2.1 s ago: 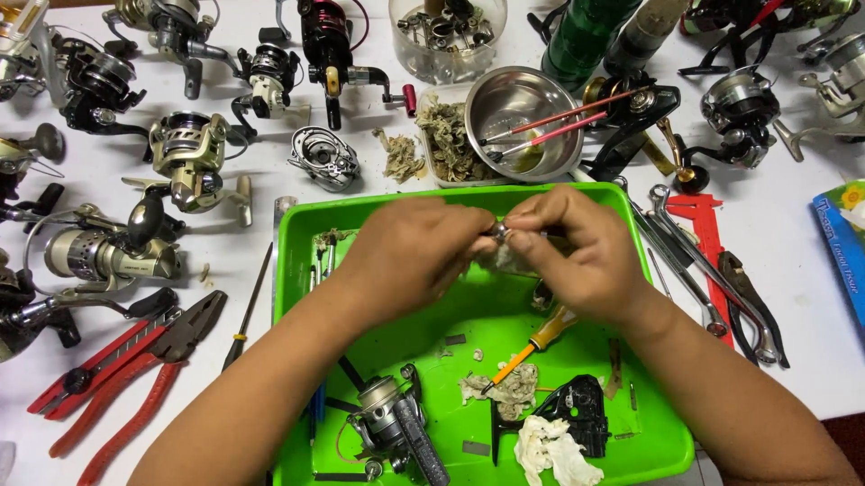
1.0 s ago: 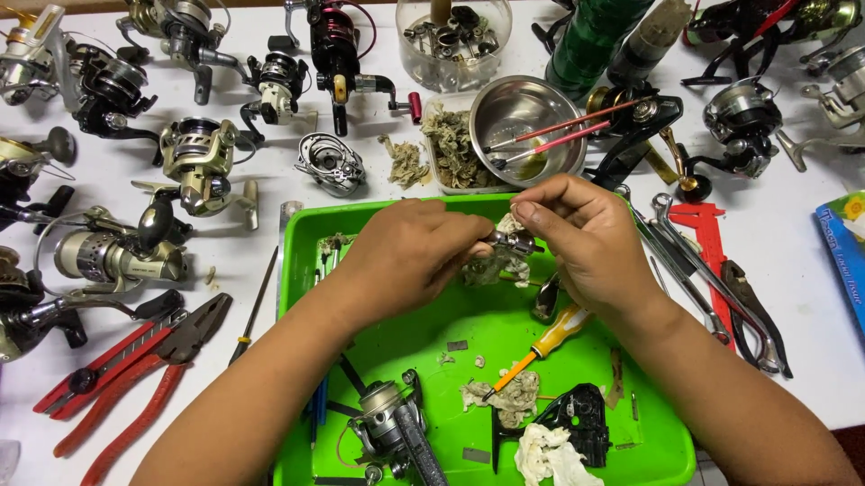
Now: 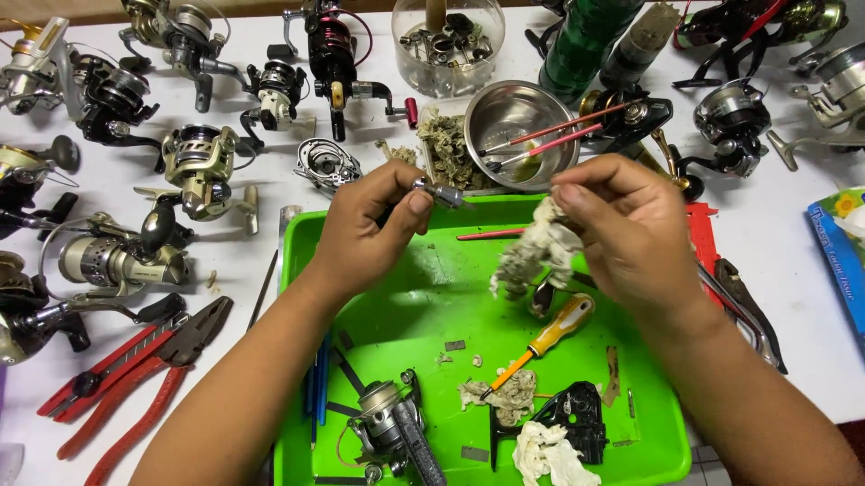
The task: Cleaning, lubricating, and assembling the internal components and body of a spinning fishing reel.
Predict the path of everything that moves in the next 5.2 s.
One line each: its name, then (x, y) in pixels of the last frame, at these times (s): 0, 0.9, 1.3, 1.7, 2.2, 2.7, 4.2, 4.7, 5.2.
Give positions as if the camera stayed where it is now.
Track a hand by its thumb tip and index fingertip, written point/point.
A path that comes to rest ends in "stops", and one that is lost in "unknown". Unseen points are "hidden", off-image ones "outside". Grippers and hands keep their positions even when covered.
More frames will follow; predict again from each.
grey spinning reel with silver spool: (391, 424) (391, 424) (391, 424) (391, 424) (388, 425) (513, 254) (523, 260) (498, 253) (441, 205)
metal reel crank handle with black knob: (430, 190) (467, 213) (457, 215) (375, 217) (345, 239) (427, 269) (479, 296) (451, 293) (427, 269)
crumpled stained tissue: (538, 251) (549, 369) stops
left hand: (426, 193)/(433, 205) (451, 223)/(458, 234) (458, 230)/(470, 214) (368, 232)/(379, 243) (329, 257)/(359, 250) (425, 292)/(424, 267) (436, 294)/(450, 281) (482, 306)/(441, 264) (433, 242)/(468, 237)
right hand: (561, 188)/(555, 174) (486, 232)/(485, 196) (479, 232)/(480, 194) (476, 348)/(440, 295) (401, 477)/(399, 470) (559, 287)/(542, 284) (575, 302)/(557, 301) (525, 313)/(514, 303) (441, 311)/(437, 273)

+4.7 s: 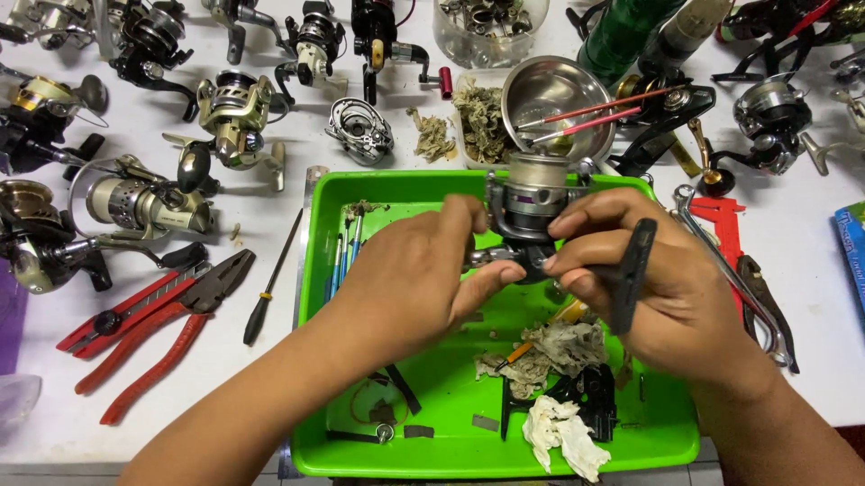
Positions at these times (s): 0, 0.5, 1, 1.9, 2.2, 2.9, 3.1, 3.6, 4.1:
grey spinning reel with silver spool: (537, 219) (482, 166) (433, 165) (411, 143) (407, 145) (434, 165) (444, 170) (451, 175) (456, 177)
metal reel crank handle with black knob: (484, 257) (460, 231) (438, 208) (458, 191) (448, 202) hidden hidden hidden hidden
small silver handle screw cap: (384, 433) (384, 433) (435, 367) (559, 207) (589, 140) (529, 173) (513, 181) (503, 194) (497, 201)
left hand: (516, 270)/(474, 228) (485, 192)/(510, 199) (444, 165)/(476, 157) (403, 115)/(435, 119) (411, 127)/(432, 125) (458, 162)/(460, 161) (465, 172)/(475, 182) (469, 176)/(484, 178) (476, 175)/(490, 186)
right hand: (565, 277)/(552, 267) (480, 267)/(479, 230) (360, 426)/(375, 424) (553, 222)/(558, 185) (573, 159)/(585, 121) (530, 187)/(530, 160) (512, 198)/(510, 160) (504, 205)/(503, 179) (499, 211)/(495, 188)

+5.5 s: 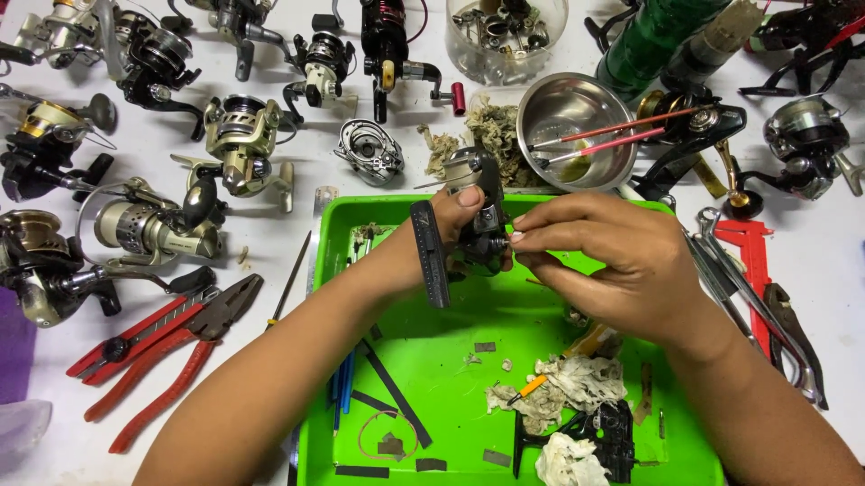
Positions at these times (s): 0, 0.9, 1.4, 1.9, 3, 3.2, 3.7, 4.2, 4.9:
grey spinning reel with silver spool: (474, 213) (482, 213) (479, 211) (482, 214) (489, 221) (488, 221) (484, 221) (484, 218) (497, 197)
small silver handle screw cap: (515, 239) (519, 244) (515, 243) (516, 247) (522, 256) (519, 257) (518, 258) (515, 256) (528, 230)
left hand: (479, 189)/(507, 238) (495, 210)/(498, 197) (490, 201)/(488, 208) (494, 212)/(498, 202) (493, 225)/(498, 207) (492, 226)/(495, 206) (496, 226)/(496, 209) (490, 227)/(490, 208) (529, 179)/(531, 216)
right hand: (522, 259)/(516, 244) (524, 241)/(524, 242) (542, 250)/(520, 232) (547, 226)/(521, 291) (579, 189)/(531, 276) (560, 208)/(525, 285) (545, 234)/(521, 321) (556, 246)/(530, 293) (591, 168)/(545, 230)

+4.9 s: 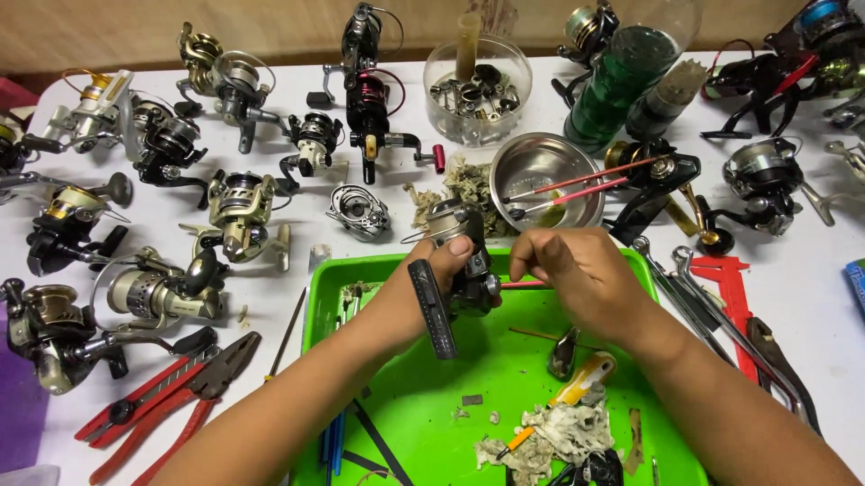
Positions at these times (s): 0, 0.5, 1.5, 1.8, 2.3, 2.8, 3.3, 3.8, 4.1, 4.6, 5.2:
left hand: (486, 242)/(498, 270) (478, 245)/(480, 246) (483, 260)/(477, 232) (479, 256)/(474, 228) (478, 253)/(472, 225) (478, 260)/(472, 226) (478, 255)/(468, 225) (483, 260)/(472, 228) (481, 262)/(469, 229) (480, 267)/(463, 224) (474, 259)/(461, 218)
right hand: (539, 230)/(512, 282) (512, 247)/(508, 310) (491, 290)/(510, 304) (489, 288)/(487, 283) (486, 288)/(490, 270) (494, 289)/(493, 285) (490, 293)/(489, 273) (496, 290)/(493, 282) (495, 290)/(492, 281) (499, 288)/(495, 289) (492, 296)/(491, 267)

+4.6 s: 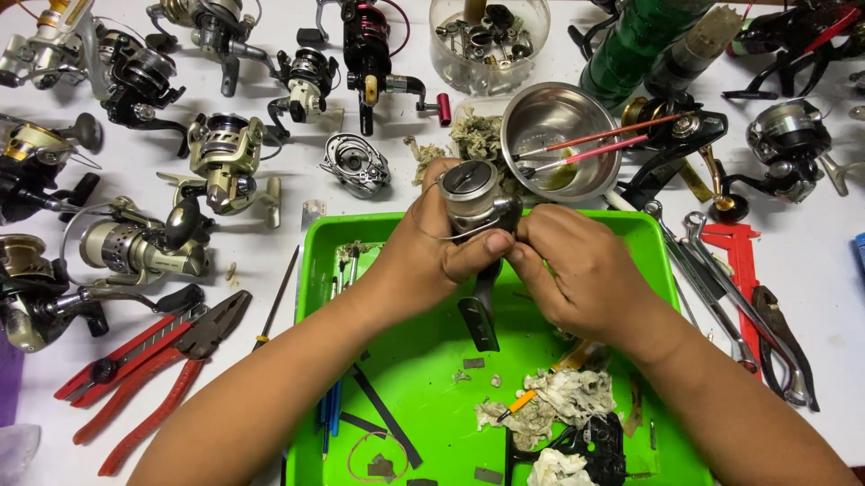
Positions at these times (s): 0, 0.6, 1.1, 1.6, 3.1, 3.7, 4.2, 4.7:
grey spinning reel with silver spool: (476, 216) (469, 208) (473, 214) (471, 213) (477, 217) (471, 160) (593, 174) (645, 177)
left hand: (495, 223)/(475, 176) (488, 214)/(474, 169) (499, 233)/(470, 174) (498, 238)/(468, 173) (513, 256)/(465, 192) (500, 174)/(474, 138) (499, 268)/(504, 216) (506, 218)/(495, 204)
right hand: (514, 245)/(507, 248) (507, 254)/(505, 223) (513, 252)/(506, 233) (512, 255)/(506, 243) (504, 247)/(508, 261) (545, 270)/(518, 212) (711, 127)/(698, 200) (798, 186)/(752, 257)

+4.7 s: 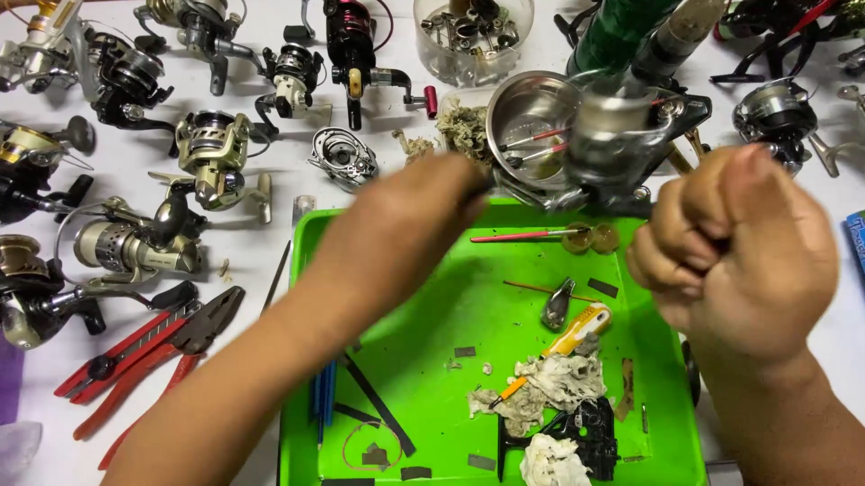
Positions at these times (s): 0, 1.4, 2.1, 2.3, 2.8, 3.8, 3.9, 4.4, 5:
grey spinning reel with silver spool: (611, 155) (575, 169) (574, 152) (571, 157) (573, 168) (605, 138) (604, 139) (581, 155) (567, 169)
metal reel crank handle with black knob: (520, 193) (539, 252) (516, 205) (501, 196) (529, 229) (542, 236) (537, 210) (528, 239) (510, 238)
left hand: (484, 204)/(472, 190) (382, 122)/(401, 158) (480, 238)/(489, 165) (470, 209)/(484, 173) (512, 263)/(515, 250) (384, 143)/(381, 196) (399, 160)/(378, 201) (510, 295)/(518, 236) (463, 281)/(470, 270)
right hand: (752, 156)/(717, 231) (692, 172)/(671, 240) (685, 164)/(660, 229) (681, 165)/(660, 230) (671, 167)/(651, 230) (718, 148)/(686, 216) (718, 150)/(683, 216) (680, 155)/(654, 219) (649, 155)/(634, 215)

